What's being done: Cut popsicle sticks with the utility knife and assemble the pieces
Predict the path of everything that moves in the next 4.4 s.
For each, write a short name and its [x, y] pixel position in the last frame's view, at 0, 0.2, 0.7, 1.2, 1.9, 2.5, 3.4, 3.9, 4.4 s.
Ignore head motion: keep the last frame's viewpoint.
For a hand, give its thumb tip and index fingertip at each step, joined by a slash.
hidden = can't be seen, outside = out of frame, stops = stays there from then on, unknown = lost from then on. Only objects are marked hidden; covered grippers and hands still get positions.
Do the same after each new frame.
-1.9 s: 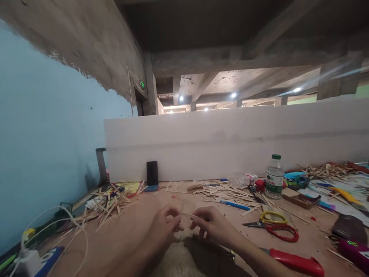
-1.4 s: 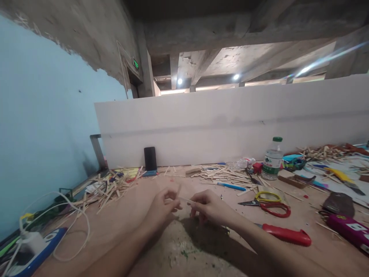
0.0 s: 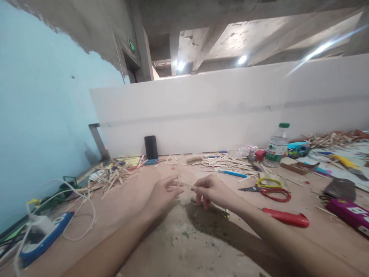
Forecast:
left hand: [185, 189]/[181, 175] [184, 189]/[181, 176] [184, 188]/[187, 177] [183, 187]/[185, 173] [184, 191]/[188, 179] [184, 191]/[187, 178] [180, 188]/[181, 194] [183, 189]/[181, 198] [184, 191]/[181, 200]
right hand: [192, 190]/[194, 198] [191, 190]/[193, 199] [191, 189]/[191, 200] [190, 188]/[194, 201] [188, 190]/[193, 203] [186, 189]/[190, 200] [191, 177]/[194, 189] [198, 181]/[199, 185] [191, 190]/[198, 202]

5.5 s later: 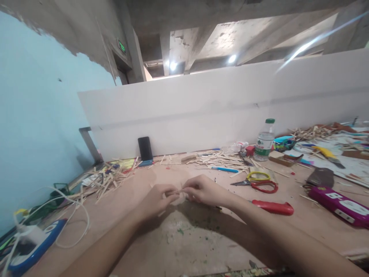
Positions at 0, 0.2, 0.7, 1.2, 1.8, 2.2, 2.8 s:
flat popsicle stick crosspiece: hidden hidden hidden [192, 181] [188, 190] [189, 193] [187, 193]
left hand: [180, 195]/[179, 201] [179, 193]/[177, 201] [178, 189]/[171, 200] [178, 194]/[176, 204] [173, 197]/[176, 200] [175, 194]/[175, 201] [180, 196]/[180, 205]
right hand: [184, 191]/[186, 201] [185, 188]/[186, 197] [201, 193]/[204, 191] [190, 184]/[193, 182] [185, 191]/[185, 189] [184, 191]/[181, 179] [183, 192]/[178, 185]

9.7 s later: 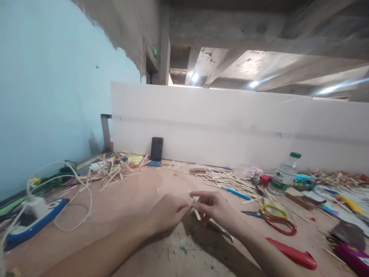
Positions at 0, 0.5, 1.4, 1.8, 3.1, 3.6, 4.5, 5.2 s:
flat popsicle stick crosspiece: [195, 209] [193, 212] [193, 208] [196, 207] [195, 206] [193, 210] [199, 222] [193, 206]
left hand: [188, 208]/[183, 220] [189, 211]/[177, 220] [190, 209]/[179, 217] [190, 210]/[181, 221] [194, 202]/[184, 214] [189, 201]/[181, 212] [196, 204]/[184, 215] [193, 196]/[182, 208]
right hand: [190, 206]/[185, 197] [190, 210]/[184, 201] [195, 208]/[190, 208] [196, 206]/[190, 211] [191, 206]/[192, 216] [195, 204]/[188, 198] [195, 211]/[201, 228] [193, 206]/[195, 212]

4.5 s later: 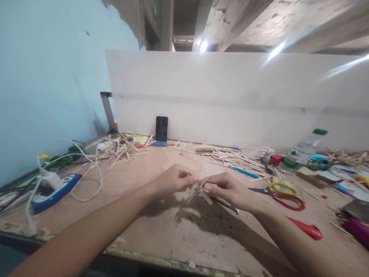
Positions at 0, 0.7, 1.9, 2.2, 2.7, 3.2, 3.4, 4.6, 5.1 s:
slotted popsicle stick: [191, 197] hidden [180, 203] [182, 200] [185, 196] [188, 193] [188, 194] [188, 197] [179, 195]
thin wooden rod: [199, 186] [203, 177] [202, 180] [200, 181] [198, 195] [190, 207] [186, 212] [179, 212] [179, 225]
flat popsicle stick crosspiece: [204, 195] [199, 181] [200, 181] [199, 185] [197, 207] [194, 213] [195, 214] hidden [191, 227]
left hand: [201, 179]/[189, 190] [198, 172]/[186, 183] [198, 171]/[190, 185] [201, 172]/[186, 185] [205, 185]/[185, 191] [197, 194]/[193, 196] [193, 197]/[192, 198] [190, 191]/[184, 199] [180, 181]/[174, 189]
right hand: [201, 186]/[206, 201] [198, 181]/[200, 187] [200, 183]/[201, 182] [202, 186]/[201, 186] [201, 198]/[200, 203] [202, 207]/[198, 214] [201, 205]/[197, 212] unknown

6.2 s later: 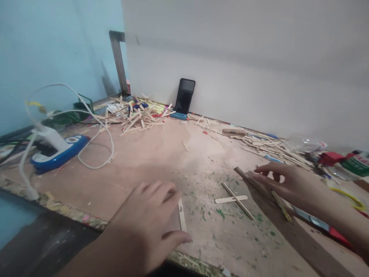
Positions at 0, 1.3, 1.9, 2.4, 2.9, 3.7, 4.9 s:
slotted popsicle stick: [182, 216] [178, 209] [177, 211] [176, 211] [176, 212] [177, 212] [179, 212]
slim dark-handled carving knife: [255, 185] [210, 192] [196, 202] [197, 201] [197, 202] [197, 206] [222, 184]
left hand: [186, 235]/[183, 202] [165, 206]/[166, 219] [162, 212]/[167, 226] [164, 211]/[162, 226] [163, 212]/[164, 226] [161, 215]/[167, 224] [166, 212]/[167, 224]
right hand: [251, 172]/[253, 176] [218, 146]/[229, 197] [190, 168]/[209, 213] [191, 167]/[210, 212] [189, 168]/[209, 213] [204, 176]/[207, 221] [205, 152]/[232, 184]

